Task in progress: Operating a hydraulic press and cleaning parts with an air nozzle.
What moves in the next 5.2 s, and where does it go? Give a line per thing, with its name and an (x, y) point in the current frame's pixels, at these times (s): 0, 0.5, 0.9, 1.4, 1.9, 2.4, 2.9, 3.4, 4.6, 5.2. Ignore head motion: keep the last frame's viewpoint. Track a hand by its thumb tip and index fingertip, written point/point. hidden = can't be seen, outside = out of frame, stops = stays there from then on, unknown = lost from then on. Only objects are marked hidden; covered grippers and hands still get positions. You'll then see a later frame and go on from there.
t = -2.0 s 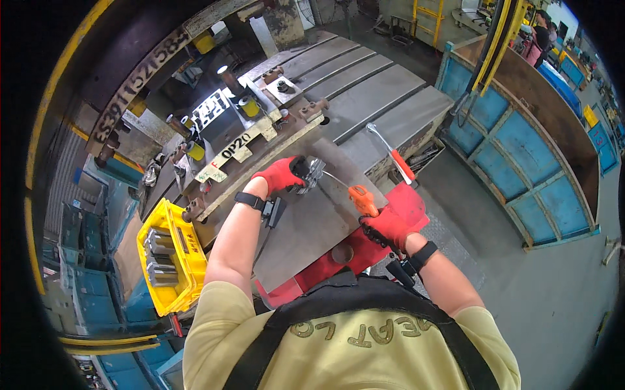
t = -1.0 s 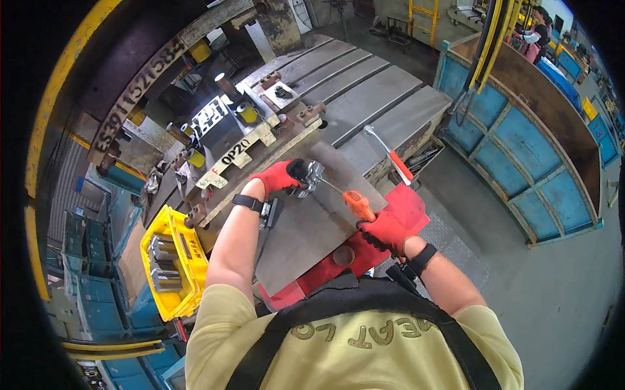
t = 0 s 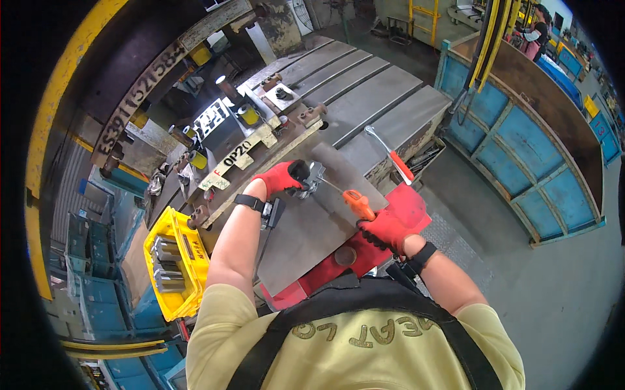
left hand: (309, 189)/(313, 171) (308, 188)/(311, 167) (319, 194)/(313, 161) (310, 192)/(308, 159) (309, 193)/(313, 164) (314, 196)/(313, 162) (314, 194)/(311, 159) (315, 194)/(312, 160) (309, 191)/(313, 165) (309, 195)/(312, 166)

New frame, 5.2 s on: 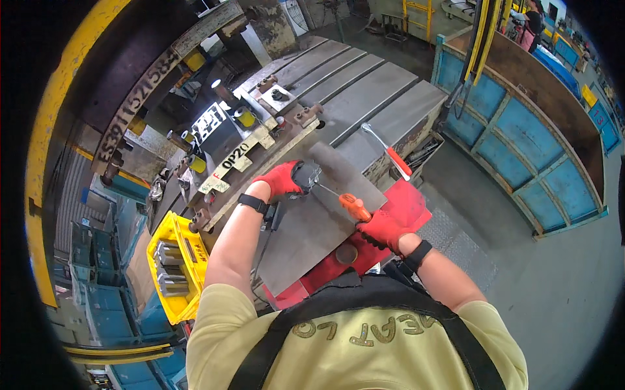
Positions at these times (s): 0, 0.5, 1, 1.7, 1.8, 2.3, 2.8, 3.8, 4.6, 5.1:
orange air blow gun: (353, 207) (354, 214) (354, 203) (351, 205) (352, 204) (387, 205) (383, 227) (199, 359) (185, 338) (179, 345)
stack of flat metal blanks: (307, 175) (306, 176) (306, 176) (303, 175) (303, 176) (310, 180) (300, 194) stops
left hand: (308, 196)/(310, 167) (311, 196)/(306, 161) (307, 191)/(304, 160) (308, 192)/(307, 164) (309, 194)/(307, 163) (328, 200)/(313, 164) (314, 167)/(299, 149) (210, 338)/(205, 340) (207, 327)/(195, 326) (235, 316)/(217, 317)
right hand: (366, 230)/(373, 236) (368, 232)/(376, 234) (368, 223)/(375, 231) (363, 225)/(371, 229) (364, 224)/(371, 227) (393, 220)/(393, 218) (390, 234)/(389, 228) (346, 266)/(342, 264) (351, 260)/(350, 259) (407, 165)/(424, 137)

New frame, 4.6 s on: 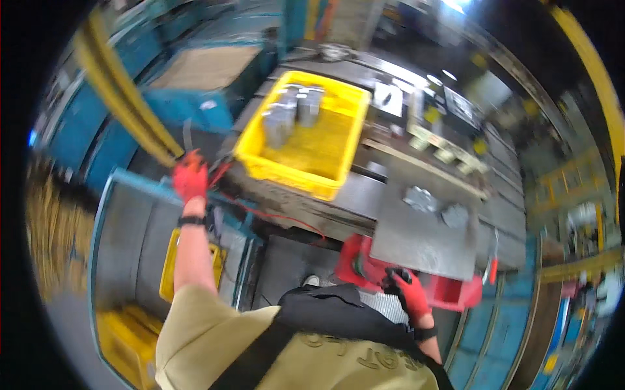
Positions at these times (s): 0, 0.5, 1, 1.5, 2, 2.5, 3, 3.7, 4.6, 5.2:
red-handled metal pickup tool: (495, 257) (493, 253) (479, 244) (474, 242) (489, 244) (446, 249) (463, 247) (486, 218) (477, 127) (471, 138)
stack of flat metal blanks: (454, 215) (454, 215) (448, 207) (442, 203) (456, 217) stops
notched metal plate: hidden hidden hidden hidden hidden hidden (441, 200) (469, 154) (442, 97) (440, 95)
left hand: (211, 171)/(202, 158) (268, 203)/(251, 185) (422, 215)/(433, 185) (416, 207)/(427, 177) (394, 208)/(394, 192) (410, 233)/(411, 227) (309, 217)/(310, 214) (309, 248)/(305, 248) (309, 263)/(301, 263) (306, 257)/(299, 253)
right hand: (403, 273)/(398, 271) (477, 261)/(499, 261) (461, 253)/(476, 248) (456, 250)/(462, 249) (473, 250)/(468, 250) (437, 259)/(433, 258) (457, 260)/(448, 259) (489, 226)/(468, 227) (482, 129)/(473, 133) (469, 147)/(465, 156)

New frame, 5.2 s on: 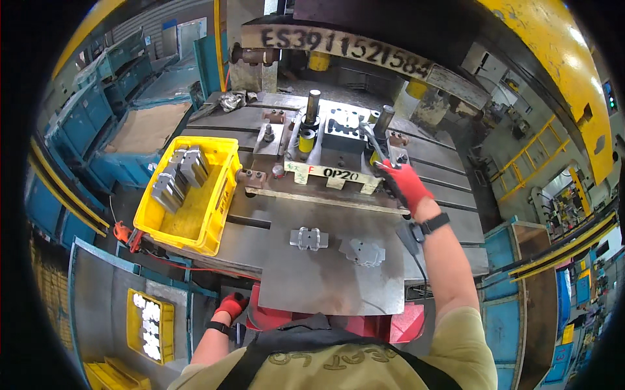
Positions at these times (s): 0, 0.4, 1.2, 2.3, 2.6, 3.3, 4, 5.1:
red-handled metal pickup tool: (382, 157) (368, 138) (411, 320) (408, 317) (440, 317) (392, 285) (374, 293) (390, 195)
notched metal plate: (346, 119) (349, 122) (337, 112) (337, 112) (337, 112) (343, 120) (322, 197) (311, 237)
left hand: (256, 304)/(251, 301) (254, 309)/(247, 308) (260, 292)/(259, 295) (262, 285)/(267, 286) (233, 258)/(230, 256) (344, 122)/(328, 113) (302, 193)/(307, 191) (290, 228)/(285, 213)
right hand: (388, 166)/(389, 177) (373, 149)/(374, 158) (400, 329)/(404, 325) (400, 321)/(397, 326) (436, 315)/(436, 319) (386, 298)/(389, 295) (376, 307)/(375, 310) (400, 210)/(389, 209)

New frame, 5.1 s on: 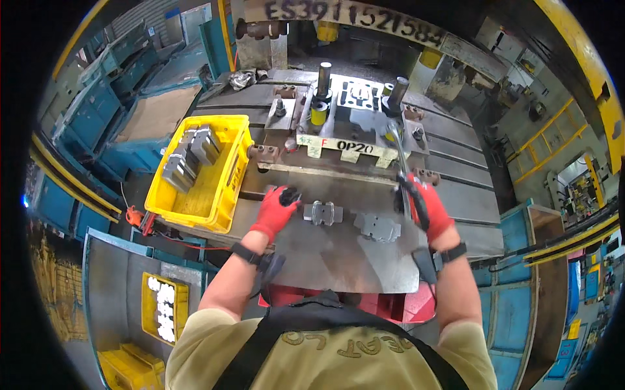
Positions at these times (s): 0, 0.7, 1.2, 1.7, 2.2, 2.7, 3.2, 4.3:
red-handled metal pickup tool: (404, 170) (393, 121) (389, 113) (470, 277) (420, 301) hidden hidden (396, 259)
notched metal plate: (375, 127) (360, 95) (360, 93) (357, 88) (357, 88) (357, 88) hidden (354, 93)
left hand: (303, 204)/(299, 189) (258, 281)/(259, 283) (266, 280)/(261, 280) (277, 281)/(278, 285) (275, 272)/(277, 274) (274, 269)/(277, 269) (266, 277)/(268, 276) (349, 92)/(341, 91)
right hand: (414, 184)/(403, 183) (401, 129)/(395, 134) (392, 119)/(393, 128) (472, 278)/(467, 279) (413, 306)/(410, 306) (416, 299)/(411, 304) (418, 303)/(415, 307) (394, 276)/(398, 270)

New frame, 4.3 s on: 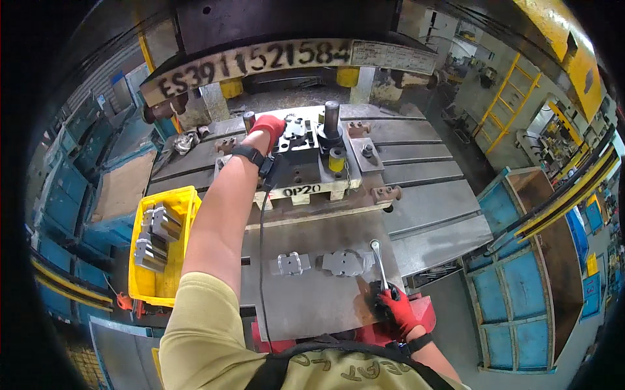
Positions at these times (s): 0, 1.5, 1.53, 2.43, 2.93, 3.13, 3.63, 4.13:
red-handled metal pickup tool: (384, 279) (373, 248) (373, 239) (339, 144) (451, 234) (453, 302) (427, 307) (426, 309)
notched metal plate: (294, 128) (295, 258) (295, 260) (288, 265) stops
notched metal plate: hidden (318, 224) (318, 213) (296, 132) (289, 130) stops
left hand: (289, 128)/(282, 129) (290, 256)/(276, 241) (286, 257)/(272, 243) (260, 328)/(259, 329) (270, 335)/(267, 332) (278, 331)/(280, 323) (277, 329)/(276, 322) (275, 327)/(274, 320)
right hand: (386, 296)/(389, 288) (384, 260)/(378, 262) (384, 248)/(377, 253) (346, 148)/(346, 155) (449, 239)/(445, 237) (454, 296)/(449, 300) (427, 308)/(424, 317) (424, 308)/(420, 317)

